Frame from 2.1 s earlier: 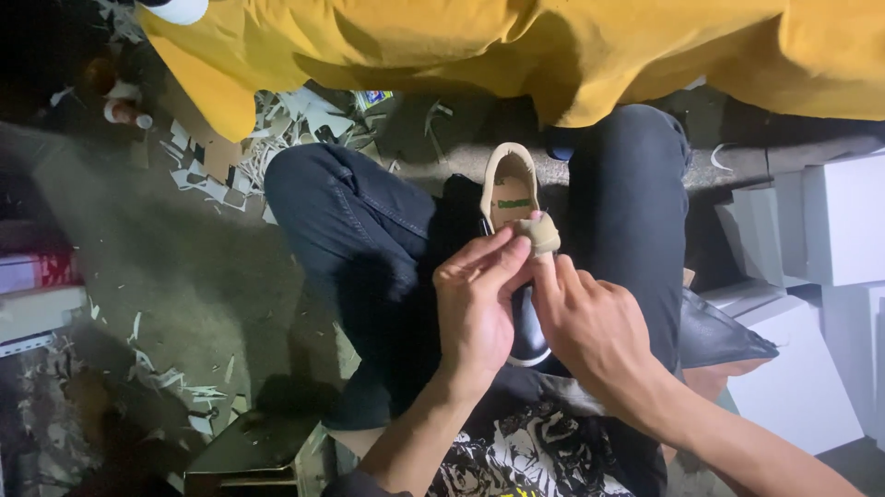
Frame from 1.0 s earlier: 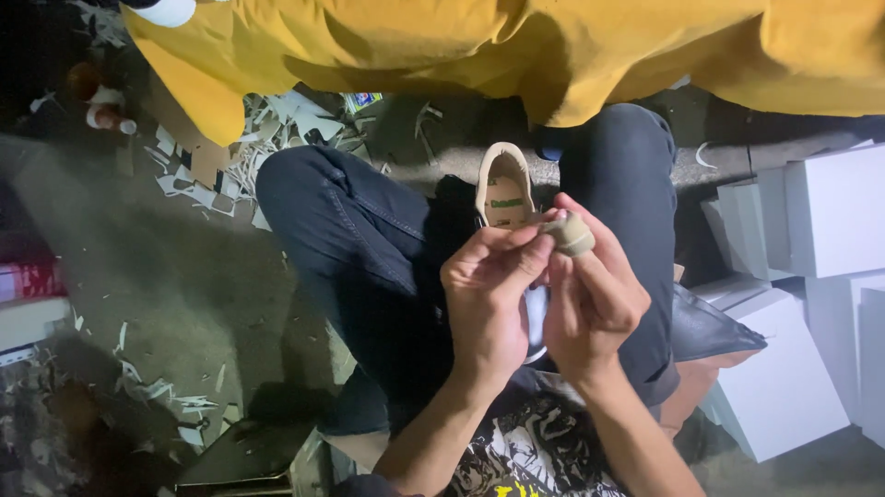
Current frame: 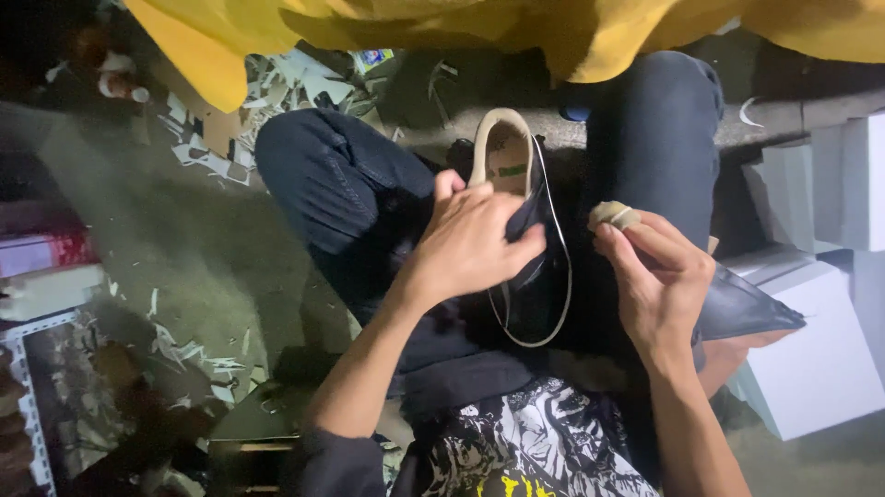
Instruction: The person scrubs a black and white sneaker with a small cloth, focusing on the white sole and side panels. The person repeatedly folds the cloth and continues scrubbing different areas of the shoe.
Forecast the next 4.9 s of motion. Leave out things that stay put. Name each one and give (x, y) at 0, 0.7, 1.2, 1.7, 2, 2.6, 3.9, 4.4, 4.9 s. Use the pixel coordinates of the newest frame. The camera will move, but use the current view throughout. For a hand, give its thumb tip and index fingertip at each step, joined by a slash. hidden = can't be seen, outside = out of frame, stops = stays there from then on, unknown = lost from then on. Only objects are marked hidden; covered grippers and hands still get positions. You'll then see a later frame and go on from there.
black sneaker with white sole: (527, 228) (492, 204) (466, 197) (467, 204) (474, 203) (489, 216) (496, 223) (503, 224) (503, 234)
left hand: (549, 232)/(513, 233) (502, 259)/(502, 251) (483, 258)/(490, 253) (486, 257)/(493, 255) (487, 256)/(491, 263) (492, 266)/(495, 270) (490, 270)/(497, 265) (486, 278)/(501, 261) (489, 280)/(499, 267)
right hand: (596, 220)/(599, 224) (511, 234)/(517, 239) (495, 250)/(504, 253) (504, 243)/(513, 253) (506, 243)/(519, 254) (515, 244)/(522, 257) (507, 244)/(515, 256) stops

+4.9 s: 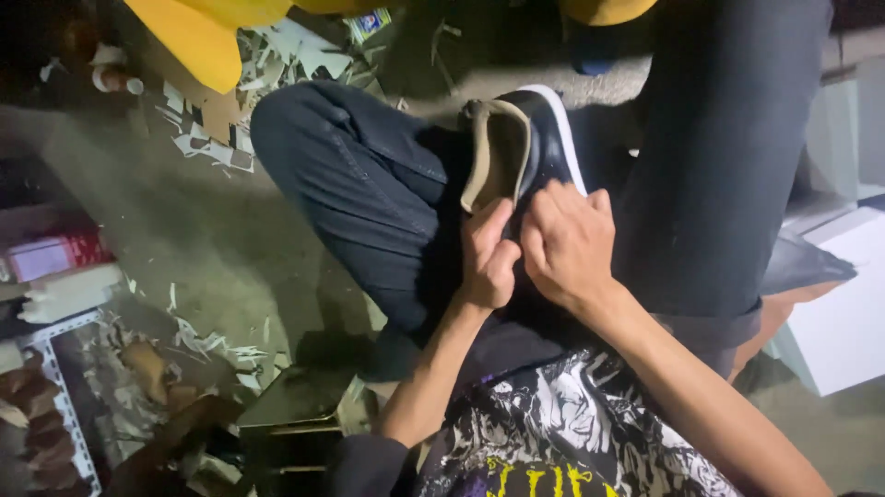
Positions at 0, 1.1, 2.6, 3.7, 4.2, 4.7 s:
black sneaker with white sole: (528, 188) (529, 184) (557, 241) stops
left hand: (511, 242)/(522, 227) (504, 237)/(498, 191) (555, 291)/(550, 288) (549, 296)/(553, 288) (549, 297)/(558, 286) (554, 298)/(560, 288)
right hand: (531, 209)/(538, 219) (568, 168)/(563, 191) (563, 282)/(579, 296) stops

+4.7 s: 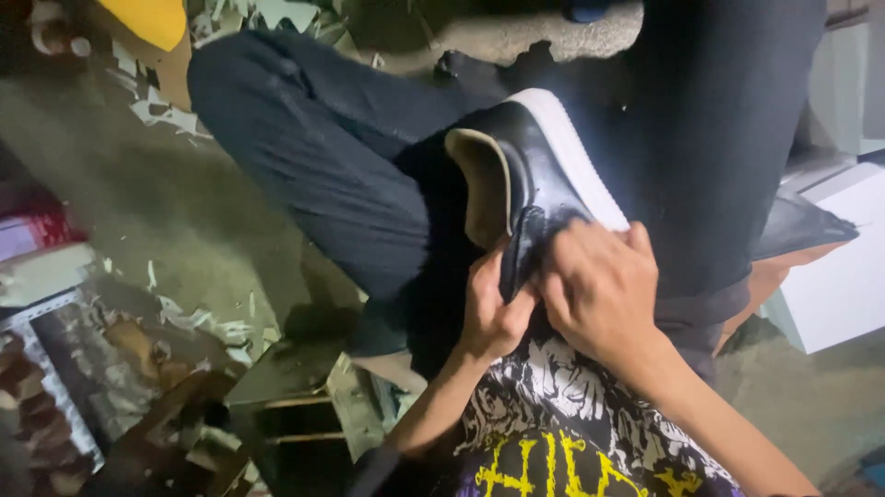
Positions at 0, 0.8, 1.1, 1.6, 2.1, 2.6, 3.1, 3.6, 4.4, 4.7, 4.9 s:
black sneaker with white sole: (545, 217) (538, 207) (543, 207) (545, 206) (548, 207) (566, 268) (552, 235) (567, 193) (599, 179) (600, 185) (612, 179)
small folded beige cloth: hidden hidden hidden hidden hidden (753, 235) (652, 287) hidden hidden hidden hidden
left hand: (536, 277)/(543, 266) (534, 271)/(536, 265) (531, 277)/(537, 268) (534, 265)/(539, 254) (532, 271)/(539, 261) (554, 355)/(559, 306) (564, 317)/(564, 267) (577, 282)/(587, 237) (597, 271)/(601, 212) (597, 276)/(609, 229) (603, 270)/(617, 234)
right hand: (549, 261)/(562, 270) (547, 260)/(562, 270) (546, 255)/(561, 266) (551, 251)/(564, 262) (553, 251)/(565, 261) (744, 218)/(730, 237) (657, 286)/(635, 314) (609, 246)/(614, 260) (640, 229)/(650, 255) (643, 235)/(650, 261) (650, 243)/(656, 265)

